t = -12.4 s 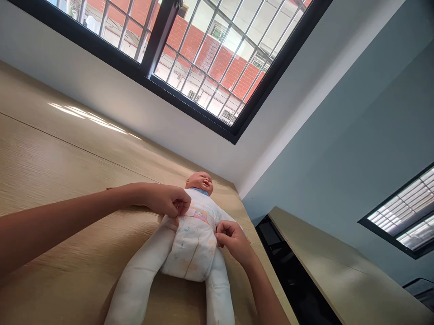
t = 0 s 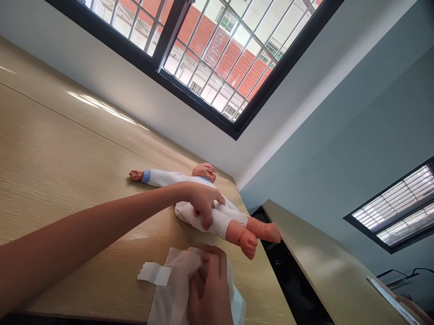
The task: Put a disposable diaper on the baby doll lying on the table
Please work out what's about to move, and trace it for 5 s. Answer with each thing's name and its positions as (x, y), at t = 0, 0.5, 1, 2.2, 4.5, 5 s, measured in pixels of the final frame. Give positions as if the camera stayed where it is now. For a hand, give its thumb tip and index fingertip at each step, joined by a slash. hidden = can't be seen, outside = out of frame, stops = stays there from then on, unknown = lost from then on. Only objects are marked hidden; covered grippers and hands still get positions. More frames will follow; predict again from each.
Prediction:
baby doll in white outfit: (198, 199) (198, 199) (198, 196) (204, 190) (200, 198) (204, 193)
white disposable diaper: (193, 289) (194, 294) (197, 289) (177, 233) (198, 239) (200, 226)
left hand: (206, 233)/(222, 217) (204, 234)/(219, 219) (214, 215)/(225, 203) (217, 197)/(232, 184) unknown
right hand: (199, 282)/(197, 261) (167, 298)/(178, 264) (187, 291)/(189, 259) (166, 217)/(178, 202) (227, 234)/(215, 226) (223, 235)/(218, 219)

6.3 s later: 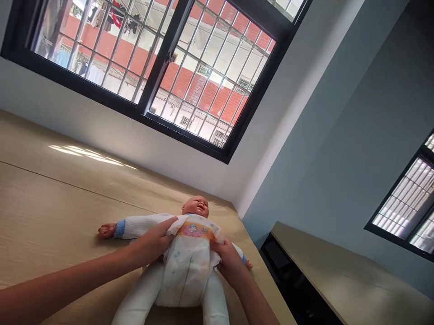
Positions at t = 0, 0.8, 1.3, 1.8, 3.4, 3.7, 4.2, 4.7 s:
white disposable diaper: (188, 262) (189, 258) (182, 264) (179, 268) stops
left hand: (180, 230)/(190, 229) (175, 215)/(171, 211) (212, 253)/(215, 262) (212, 254)/(216, 264) (215, 259)/(210, 270) (216, 261)/(209, 269) (218, 264)/(206, 270) (209, 263)/(216, 256)

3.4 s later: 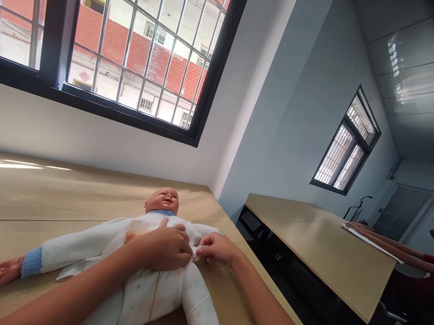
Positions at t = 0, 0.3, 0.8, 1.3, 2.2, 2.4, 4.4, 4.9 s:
white disposable diaper: (151, 278) (149, 280) (148, 279) (148, 278) (148, 283) (146, 283) (133, 285) (135, 288)
left hand: (188, 253)/(184, 266) (190, 254)/(182, 266) (191, 258)/(178, 270) (182, 259)/(190, 248) (184, 258)/(198, 238) (177, 256)/(197, 237) unknown
right hand: (195, 255)/(201, 253) (197, 252)/(204, 252) (203, 251)/(209, 250) (197, 248)/(203, 249) (179, 247)/(180, 244) unknown

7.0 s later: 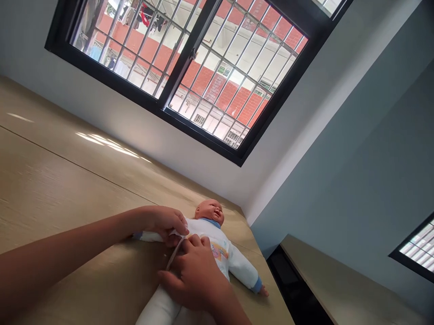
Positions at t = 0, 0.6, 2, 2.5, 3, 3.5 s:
white disposable diaper: (197, 282) (200, 283) (207, 286) stops
left hand: (186, 235)/(180, 239) (199, 242)/(187, 245) unknown
right hand: (157, 275)/(165, 275) (192, 262)/(205, 257) (216, 245)/(224, 251) (216, 256)/(229, 267) (225, 251)/(235, 265) (231, 299)/(232, 289)

